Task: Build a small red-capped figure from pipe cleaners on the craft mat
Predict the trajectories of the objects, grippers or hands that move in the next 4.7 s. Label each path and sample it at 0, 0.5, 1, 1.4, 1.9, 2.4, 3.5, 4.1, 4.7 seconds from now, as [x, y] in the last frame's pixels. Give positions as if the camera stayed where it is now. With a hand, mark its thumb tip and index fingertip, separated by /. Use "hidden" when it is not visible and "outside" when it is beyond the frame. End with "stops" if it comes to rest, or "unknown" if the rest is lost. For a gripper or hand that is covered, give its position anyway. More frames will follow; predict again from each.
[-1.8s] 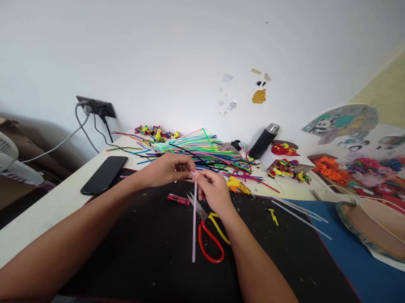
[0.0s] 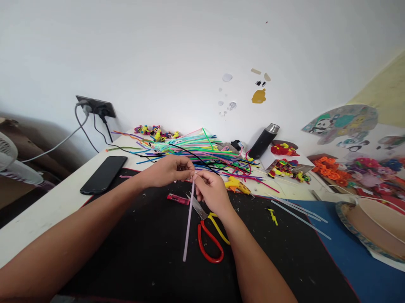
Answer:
pale pink pipe cleaner: [190, 213] [192, 217] [190, 214] [186, 202] [177, 187] [182, 174] [182, 175] [176, 190] [176, 192]
left hand: [197, 174]/[192, 177] [198, 176]/[193, 178] [198, 171]/[192, 175] [203, 186]/[197, 194] [200, 182]/[192, 185] [194, 167]/[186, 170] [199, 171]/[192, 174] [196, 172]/[191, 175] [193, 174]/[188, 178]
right hand: [193, 176]/[193, 183] [194, 175]/[193, 183] [194, 174]/[192, 181] [199, 169]/[195, 176] [202, 168]/[199, 175] [205, 165]/[198, 169] [203, 166]/[201, 172] [195, 172]/[194, 178] [194, 173]/[192, 178]

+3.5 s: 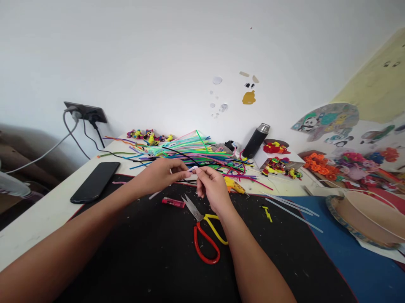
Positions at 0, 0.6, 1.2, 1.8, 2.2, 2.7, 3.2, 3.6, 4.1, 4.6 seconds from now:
pale pink pipe cleaner: [175, 178] [170, 194] [170, 196] [166, 193] [167, 195] [175, 200] [176, 193] [170, 191] [169, 190] [175, 193]
right hand: [196, 168]/[194, 174] [188, 174]/[188, 181] [187, 175]/[186, 181] [187, 175]/[186, 181] [186, 177]/[185, 182] [192, 173]/[188, 179] [194, 171]/[191, 178] stops

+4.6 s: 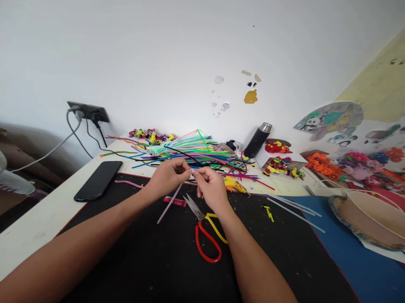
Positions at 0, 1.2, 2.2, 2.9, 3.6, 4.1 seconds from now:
pale pink pipe cleaner: [177, 192] [173, 192] [155, 181] [160, 174] [173, 177] [176, 176]
pink lighter: [175, 201] [175, 201] [170, 193] [179, 168] [184, 169] [183, 170]
left hand: [193, 172]/[188, 176] [194, 176]/[186, 180] [178, 155]/[172, 163] [176, 152]/[169, 159] [187, 158]/[181, 165] [186, 159]/[183, 158]
right hand: [193, 171]/[193, 178] [193, 172]/[193, 179] [170, 201]/[178, 202] [178, 170]/[183, 175] [183, 168]/[181, 174] [185, 165]/[182, 174]

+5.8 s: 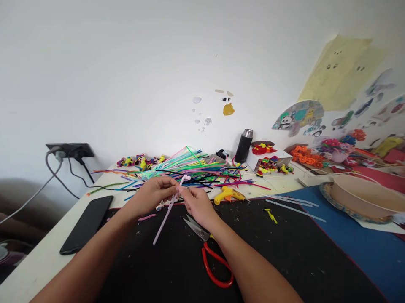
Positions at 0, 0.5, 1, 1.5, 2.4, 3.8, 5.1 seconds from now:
pale pink pipe cleaner: [171, 204] [158, 209] [160, 214] [156, 215] [153, 216] [151, 213] [153, 217]
left hand: [184, 189]/[179, 195] [181, 191]/[172, 198] [182, 195]/[173, 202] [182, 196]/[174, 203] [181, 197]/[171, 206] [178, 193]/[167, 201] [182, 199]/[170, 205]

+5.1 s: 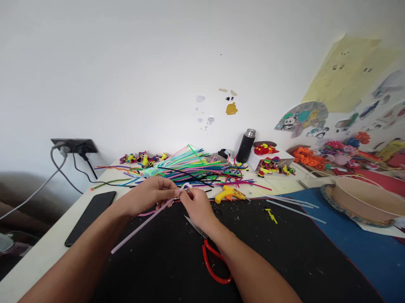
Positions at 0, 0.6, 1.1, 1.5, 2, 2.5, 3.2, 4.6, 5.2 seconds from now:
pale pink pipe cleaner: [156, 213] [156, 212] [170, 179] [173, 186] [175, 183] [168, 175] [165, 171] [171, 172] [170, 171]
pink lighter: [189, 194] [189, 194] [187, 188] [193, 183] [191, 185] [188, 188] hidden [181, 200] [181, 200]
left hand: [184, 196]/[172, 202] [184, 195]/[173, 202] [176, 179]/[168, 187] [174, 181]/[169, 189] [174, 175]/[171, 177] [177, 176]/[170, 188] [171, 170]/[168, 182] [178, 175]/[174, 184] [176, 172]/[173, 183]
right hand: [180, 190]/[187, 203] [180, 190]/[187, 203] [181, 184]/[185, 198] [186, 180]/[189, 189] [182, 185]/[188, 192] [179, 186]/[184, 194] unknown

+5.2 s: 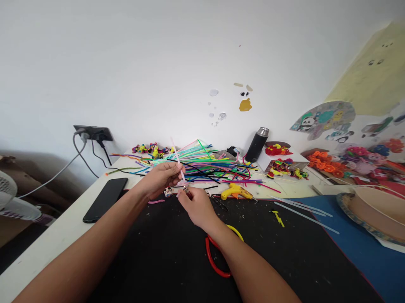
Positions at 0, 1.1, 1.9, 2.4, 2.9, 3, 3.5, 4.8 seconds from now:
pale pink pipe cleaner: [179, 163] [180, 163] [179, 162] [176, 160] [166, 156] [163, 156] [168, 162] [181, 198]
pink lighter: [188, 192] [188, 193] [187, 193] [180, 196] [197, 180] [198, 179] [198, 179] [202, 176]
left hand: [185, 165]/[181, 175] [187, 166]/[183, 176] [187, 166]/[184, 176] [183, 162]/[182, 171] [178, 158]/[179, 159] [179, 158]/[179, 158] [185, 164]/[181, 164] [185, 173]/[186, 172]
right hand: [179, 190]/[188, 202] [179, 191]/[187, 202] [178, 191]/[187, 203] [169, 198]/[182, 206] [189, 177]/[190, 187] [190, 176]/[190, 186] [189, 177]/[189, 184] [192, 177]/[196, 183]

